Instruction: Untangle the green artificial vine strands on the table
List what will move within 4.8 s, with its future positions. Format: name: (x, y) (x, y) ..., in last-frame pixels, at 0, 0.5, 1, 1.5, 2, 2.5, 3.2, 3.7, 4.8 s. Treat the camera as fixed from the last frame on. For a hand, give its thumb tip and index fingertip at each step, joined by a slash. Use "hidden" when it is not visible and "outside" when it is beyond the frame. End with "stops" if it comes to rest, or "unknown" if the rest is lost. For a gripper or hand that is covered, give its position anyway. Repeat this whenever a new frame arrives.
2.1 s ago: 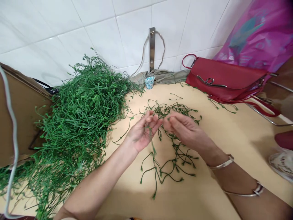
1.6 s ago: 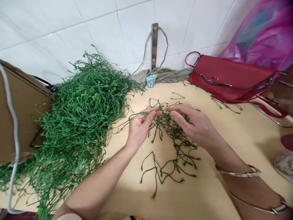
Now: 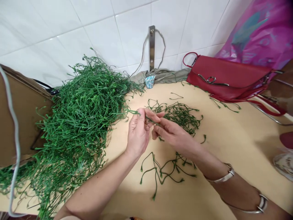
tangled green vine bunch: hidden hidden hidden (129, 91) (130, 90) (135, 71) (157, 60) (149, 57) (142, 104)
left hand: (142, 107)/(152, 116) (125, 101)/(127, 122) (141, 97)/(142, 94) (131, 111)/(134, 109) (137, 105)/(138, 99) (134, 69)/(135, 70) (148, 31)/(161, 41) (126, 41)/(140, 50) (146, 85)/(150, 86)
right hand: (153, 126)/(150, 128) (158, 143)/(156, 151) (153, 136)/(149, 137) (147, 127)/(143, 131) (149, 129)/(146, 132) (154, 113)/(150, 116) (151, 95)/(149, 103) (158, 82)/(161, 87) (192, 196)/(191, 178)

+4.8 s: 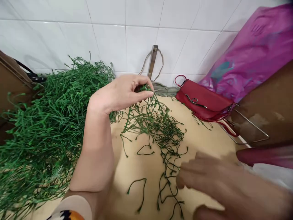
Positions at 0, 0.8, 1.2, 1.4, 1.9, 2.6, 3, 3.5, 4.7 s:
tangled green vine bunch: (142, 109) (136, 103) (138, 101) (134, 101) (137, 101) (146, 105) (145, 106) (159, 100) (158, 104)
loose green vine strands: (168, 186) (150, 152) (151, 150) (154, 143) (163, 148) stops
left hand: (149, 92)/(152, 94) (142, 88)/(146, 89) (146, 88)/(150, 89) (146, 87)/(150, 87) (156, 84)/(157, 83) (163, 86)/(160, 93) (152, 101)/(153, 99) (168, 92)/(166, 98) (169, 91)/(162, 97)
right hand: (181, 201)/(179, 184) (158, 153)/(150, 149) unknown

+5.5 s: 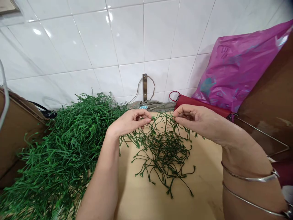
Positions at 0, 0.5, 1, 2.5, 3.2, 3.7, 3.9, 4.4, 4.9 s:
tangled green vine bunch: (144, 130) (146, 131) (139, 134) (153, 144) (158, 135) (148, 134) (149, 135) (146, 136) (134, 133)
left hand: (153, 121)/(152, 122) (153, 119)/(152, 119) (144, 132)/(144, 133) (159, 122)/(160, 119) (169, 130)/(165, 118) (157, 120)/(157, 116) (165, 127)/(162, 125) (165, 129)/(162, 120) (151, 118)/(148, 115)
right hand: (172, 119)/(174, 121) (162, 123)/(159, 121) (171, 111)/(174, 114) (162, 118)/(163, 120) (167, 116)/(167, 118) (171, 117)/(167, 118) (173, 118)/(170, 119) (176, 120)/(177, 119) (186, 121)/(185, 123)

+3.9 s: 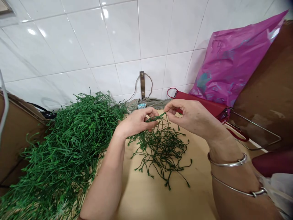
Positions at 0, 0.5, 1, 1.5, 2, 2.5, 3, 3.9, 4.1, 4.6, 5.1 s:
tangled green vine bunch: (146, 131) (143, 132) (131, 129) (140, 133) (140, 128) (143, 127) (144, 124) (145, 126) (142, 127) (142, 129) (133, 131)
left hand: (161, 123)/(158, 121) (161, 124)/(158, 116) (147, 114)/(145, 112) (161, 121)/(157, 123) (153, 117)/(152, 109) (153, 111)/(154, 115) (154, 115)/(151, 115) (154, 113)/(148, 114) (154, 112)/(151, 108) (155, 113)/(152, 115) (152, 111)/(147, 117)
right hand: (169, 114)/(166, 115) (172, 116)/(172, 114) (181, 117)/(180, 118) (159, 114)/(159, 115) (163, 114)/(162, 113) (163, 109)/(163, 109) (157, 112)/(159, 113) (158, 113)/(164, 112) (157, 114)/(160, 113) (165, 112)/(162, 108) (170, 119)/(170, 120)

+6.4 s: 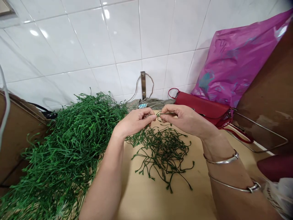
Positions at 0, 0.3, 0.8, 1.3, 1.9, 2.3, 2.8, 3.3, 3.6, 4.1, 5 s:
tangled green vine bunch: (141, 133) (142, 134) (141, 135) (139, 133) (139, 137) (139, 148) (152, 135) (152, 169) (149, 168) (148, 167) (143, 166)
left hand: (158, 117)/(154, 122) (157, 117)/(155, 123) (158, 118)/(153, 126) (153, 112)/(149, 122) (162, 122)/(158, 132) (163, 124)/(157, 137) (170, 113)/(169, 121) (157, 160)/(151, 151) (151, 158)/(148, 153) (148, 152)/(146, 154) (148, 151)/(146, 152)
right hand: (159, 116)/(163, 121) (157, 118)/(162, 122) (162, 116)/(164, 122) (175, 122)/(179, 125) (160, 126)/(164, 134) (202, 151)/(204, 169) (169, 129)/(164, 130) (155, 155)/(155, 154) (150, 156)/(152, 156) (160, 148)/(153, 151) (155, 164)/(148, 162)

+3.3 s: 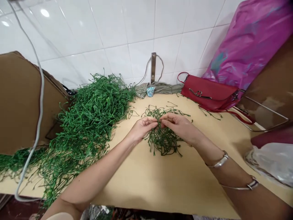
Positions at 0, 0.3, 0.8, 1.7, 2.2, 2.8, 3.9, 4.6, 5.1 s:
tangled green vine bunch: (157, 131) (154, 134) (153, 133) (149, 132) (151, 136) (153, 139) (151, 134) (152, 138) (150, 138)
left hand: (161, 123)/(157, 120) (156, 126)/(153, 124) (154, 122)/(152, 125) (154, 120)/(152, 122) (159, 126)/(156, 125) (160, 131)/(154, 128) (156, 121)/(151, 124) (161, 125)/(157, 127) (157, 122)/(152, 124)
right hand: (160, 121)/(160, 122) (156, 124)/(157, 126) (165, 118)/(158, 123) (160, 127)/(154, 125) (158, 127)/(158, 128) (156, 127)/(159, 130) (159, 123)/(159, 129) (156, 129)/(159, 139) (156, 129)/(158, 136)

